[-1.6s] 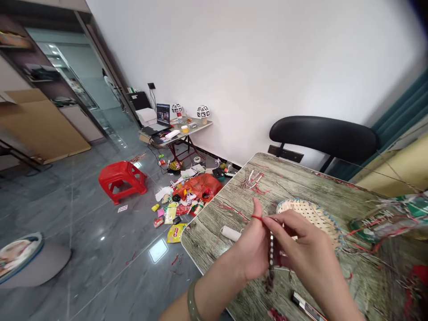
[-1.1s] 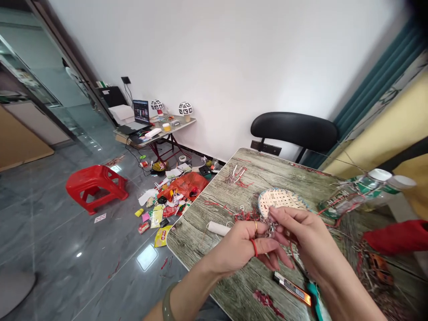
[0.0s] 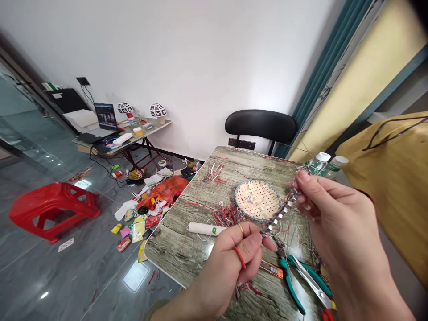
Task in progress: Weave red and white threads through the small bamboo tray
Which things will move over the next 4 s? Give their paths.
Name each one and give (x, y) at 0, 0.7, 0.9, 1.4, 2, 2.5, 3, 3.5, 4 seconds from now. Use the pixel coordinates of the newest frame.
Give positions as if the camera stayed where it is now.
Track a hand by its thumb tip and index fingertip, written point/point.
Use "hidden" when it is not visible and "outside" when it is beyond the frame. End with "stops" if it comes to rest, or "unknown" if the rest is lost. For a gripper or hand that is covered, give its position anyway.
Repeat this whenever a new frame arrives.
braided cord with white beads: (276, 222) (287, 234) (280, 240) (263, 213) (251, 209) (247, 204) (230, 188) (246, 277) hidden
left hand: (260, 230)/(272, 248) (269, 243)/(279, 265) (260, 225)/(294, 257) (265, 209)/(274, 207) (252, 199)/(258, 201) (249, 195)/(252, 191) (237, 187)/(242, 189) (258, 279)/(263, 290) (275, 301)/(265, 320)
right hand: (296, 177)/(295, 185) (316, 194)/(310, 212) (299, 190)/(296, 200) (266, 234)/(260, 232) (267, 234)/(268, 233) (263, 220)/(256, 209) (295, 244)/(292, 243) (249, 280)/(247, 296) (281, 312)/outside

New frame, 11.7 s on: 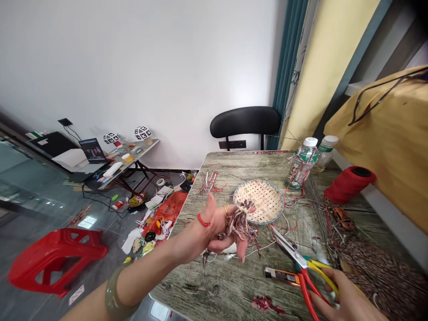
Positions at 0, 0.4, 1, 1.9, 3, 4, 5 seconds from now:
braided cord with white beads: (239, 223) (255, 231) (244, 237) (233, 242) (258, 221) (251, 217) (213, 197)
scissors with red and yellow handles: hidden (313, 269) (285, 266) (285, 266) (285, 266) (285, 266) hidden
left hand: (212, 191)/(258, 220) (235, 219)/(270, 215) (230, 215)/(257, 210) (246, 209)/(255, 229) (198, 183)/(192, 188) (232, 224)/(234, 240) (205, 205)/(210, 209)

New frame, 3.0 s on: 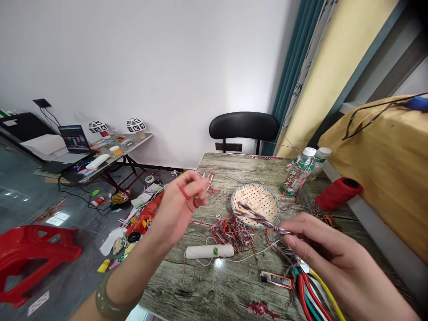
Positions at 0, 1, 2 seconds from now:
braided cord with white beads: (273, 226) (272, 223) (213, 199)
left hand: (214, 185)/(207, 189) (254, 230)/(255, 246) (204, 207)/(209, 211)
right hand: (283, 238)/(275, 237) (301, 229)/(289, 214) (226, 183)/(222, 187)

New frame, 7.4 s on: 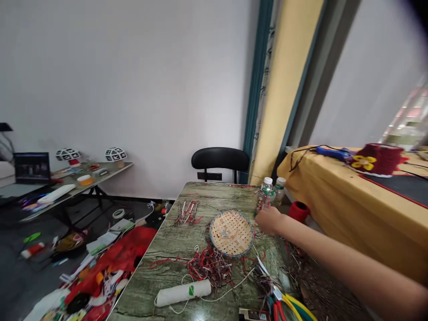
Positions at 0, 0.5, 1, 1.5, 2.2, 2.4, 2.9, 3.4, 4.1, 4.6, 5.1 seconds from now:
tangled pile of red and white threads: (210, 267) (212, 263) (201, 246) (209, 270) (192, 285) stops
thin strand of red and white threads: hidden hidden hidden hidden hidden hidden (242, 219) (264, 251) (263, 248) (263, 247) (266, 287)
right hand: (254, 223)/(256, 220) (221, 235)/(223, 232) (211, 244)/(209, 228) (232, 260)/(230, 255) (235, 217)/(236, 223) (227, 211)/(228, 220) (248, 194)/(245, 204) (280, 199)/(284, 204) (279, 228)/(271, 229) (267, 241)/(267, 252) (270, 289)/(262, 299)

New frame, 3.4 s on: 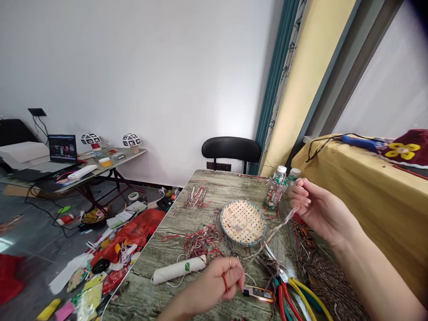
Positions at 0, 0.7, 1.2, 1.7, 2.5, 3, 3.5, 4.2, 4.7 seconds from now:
thin strand of red and white threads: (276, 230) (274, 230) (274, 230) (278, 260) hidden hidden hidden hidden outside
small silver ring bead: hidden hidden hidden (269, 254) hidden hidden hidden outside (416, 311)
left hand: (243, 268)/(242, 290) (244, 228)/(242, 224) (243, 217)/(241, 216) (271, 259)/(267, 248) unknown
right hand: (298, 181)/(301, 186) (293, 211)/(284, 214) (278, 224)/(277, 235) (283, 261)/(273, 270) unknown

